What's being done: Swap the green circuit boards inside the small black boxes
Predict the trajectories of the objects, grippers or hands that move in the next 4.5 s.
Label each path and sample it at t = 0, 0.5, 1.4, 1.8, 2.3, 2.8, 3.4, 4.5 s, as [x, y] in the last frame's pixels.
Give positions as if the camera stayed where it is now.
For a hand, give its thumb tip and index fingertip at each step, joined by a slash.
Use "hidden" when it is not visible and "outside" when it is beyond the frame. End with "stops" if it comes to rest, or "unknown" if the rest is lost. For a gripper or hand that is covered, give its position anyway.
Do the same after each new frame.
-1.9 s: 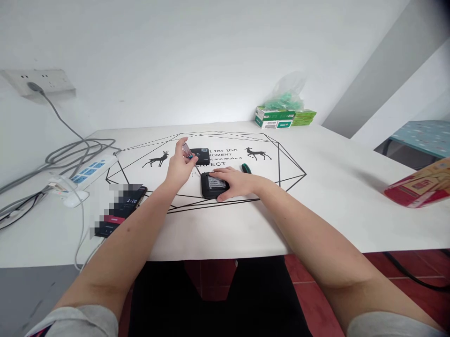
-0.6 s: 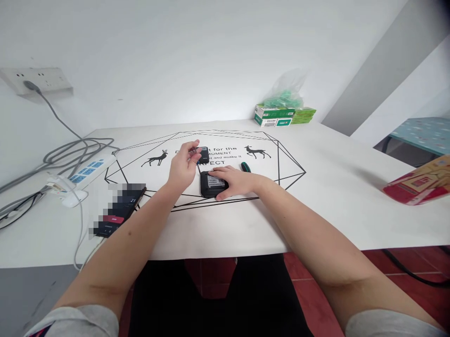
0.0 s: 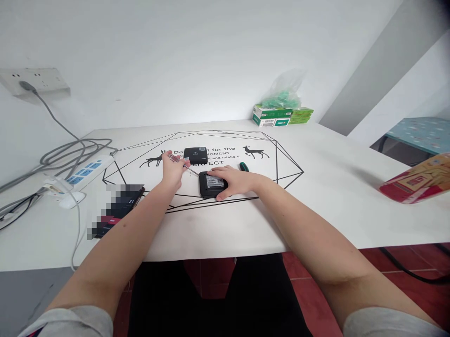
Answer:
small screwdriver with pink and blue handle: [182, 164] [185, 166] [185, 170] [173, 179] [171, 175] [169, 170] stops
black box shell: [212, 187] [212, 187] [212, 187] [215, 186] [214, 187] [213, 186] [212, 185] [205, 177]
left hand: [184, 160]/[173, 152] [187, 162]/[178, 154] [188, 163]/[180, 153] [176, 168]/[172, 155] [188, 162]/[185, 153] [214, 201]/[212, 161] [215, 200]/[213, 162] [206, 190]/[202, 171]
right hand: [216, 201]/[205, 174] [219, 199]/[206, 174] [219, 198]/[206, 173] [215, 198]/[206, 168] [209, 196]/[198, 173] [212, 197]/[204, 177] [214, 194]/[208, 176] [220, 185]/[211, 171]

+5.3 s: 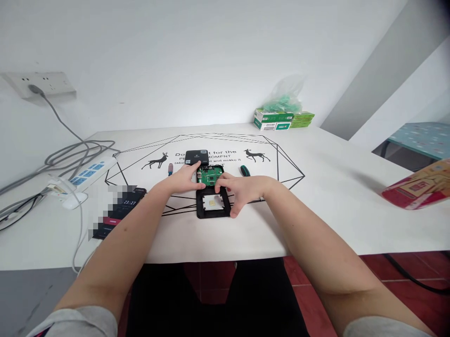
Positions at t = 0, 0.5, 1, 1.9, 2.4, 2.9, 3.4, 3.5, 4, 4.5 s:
green and black screwdriver: [245, 172] [245, 172] [251, 173] [257, 175] hidden hidden hidden hidden hidden hidden
green circuit board: [210, 175] [204, 176] [212, 180] [216, 174] [220, 170] [241, 174] stops
left hand: [206, 187]/[201, 163] [205, 188]/[202, 164] [205, 189]/[203, 163] [201, 167]/[208, 168] [203, 170]/[211, 161] [203, 185]/[200, 181] stops
right hand: [230, 216]/[219, 194] [204, 181]/[200, 178] [205, 178]/[202, 177] [244, 167]/[248, 164] [225, 160]/[225, 158] [243, 168]/[241, 164] stops

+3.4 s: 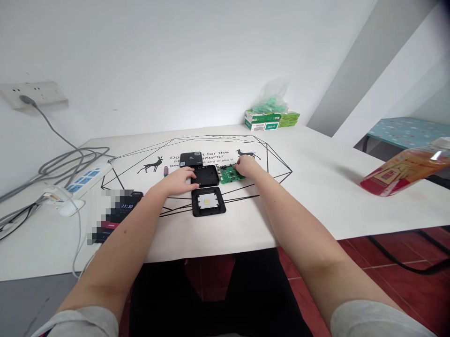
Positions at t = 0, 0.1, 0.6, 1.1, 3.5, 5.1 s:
left hand: [198, 185]/[196, 181] [198, 185]/[196, 181] [198, 185]/[196, 181] [198, 185]/[196, 180] [208, 214]/[205, 182] [204, 212]/[203, 180]
right hand: [235, 168]/[236, 166] [235, 166]/[236, 165] [234, 165]/[236, 165] [237, 165]/[238, 163] [189, 169]/[190, 163] [209, 163]/[194, 162]

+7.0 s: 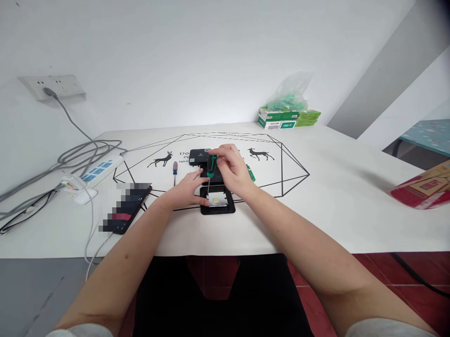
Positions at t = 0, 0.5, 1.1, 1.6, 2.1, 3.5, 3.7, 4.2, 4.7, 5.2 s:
green and black screwdriver: [211, 170] [218, 170] [213, 167] [218, 160] [215, 164] [211, 175] [209, 177] [206, 181] [207, 178] [207, 177]
left hand: [211, 204]/[211, 179] [211, 204]/[210, 180] [209, 196]/[209, 197] [198, 179]/[196, 183] [187, 171]/[192, 174] [207, 208]/[211, 195] stops
right hand: [220, 158]/[208, 156] [206, 165]/[215, 159] [213, 161]/[214, 146] [218, 154]/[224, 142] [213, 161]/[217, 148] [208, 171]/[207, 158] [204, 176]/[204, 162] [208, 170]/[198, 170] [205, 172]/[209, 165] [212, 165]/[201, 164]

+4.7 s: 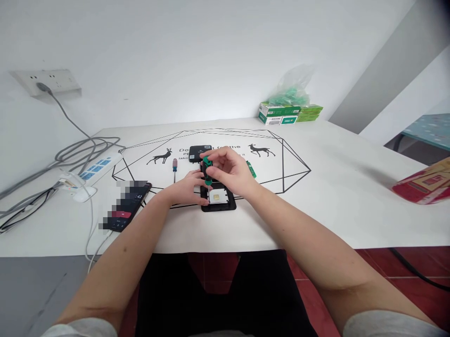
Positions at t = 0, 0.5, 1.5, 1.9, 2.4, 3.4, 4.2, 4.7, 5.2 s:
green and black screwdriver: [208, 175] [208, 174] [210, 174] [211, 173] [209, 174] [214, 168] [222, 157] [223, 165] [223, 166]
left hand: [208, 205]/[211, 192] [208, 205]/[212, 191] [209, 206]/[212, 192] [208, 206]/[212, 192] [208, 205]/[212, 192] [214, 204]/[210, 203] [192, 172]/[195, 171] [212, 203]/[211, 192] [212, 206]/[210, 194]
right hand: [206, 169]/[210, 162] [213, 161]/[202, 161] [218, 159]/[210, 160] [207, 168]/[211, 153] [214, 164]/[206, 159] [207, 166]/[206, 151] [218, 152]/[222, 138] [218, 160]/[213, 150] [217, 161]/[212, 151]

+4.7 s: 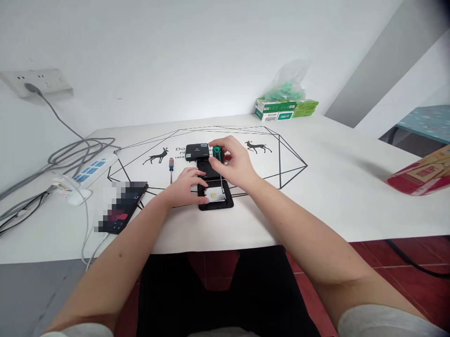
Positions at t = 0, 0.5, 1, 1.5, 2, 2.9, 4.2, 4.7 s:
green and black screwdriver: [219, 164] [219, 165] [219, 164] [220, 165] [222, 172] [223, 169] stops
left hand: [209, 202]/[208, 191] [209, 206]/[207, 193] [209, 204]/[207, 192] [208, 200]/[205, 191] [206, 196]/[205, 190] [206, 192]/[204, 190] stops
right hand: [213, 158]/[208, 148] [213, 160]/[207, 150] [213, 160]/[208, 150] [211, 161]/[210, 152] [219, 160]/[211, 159] [220, 155]/[217, 153] [225, 155]/[220, 152] [217, 160]/[226, 153]

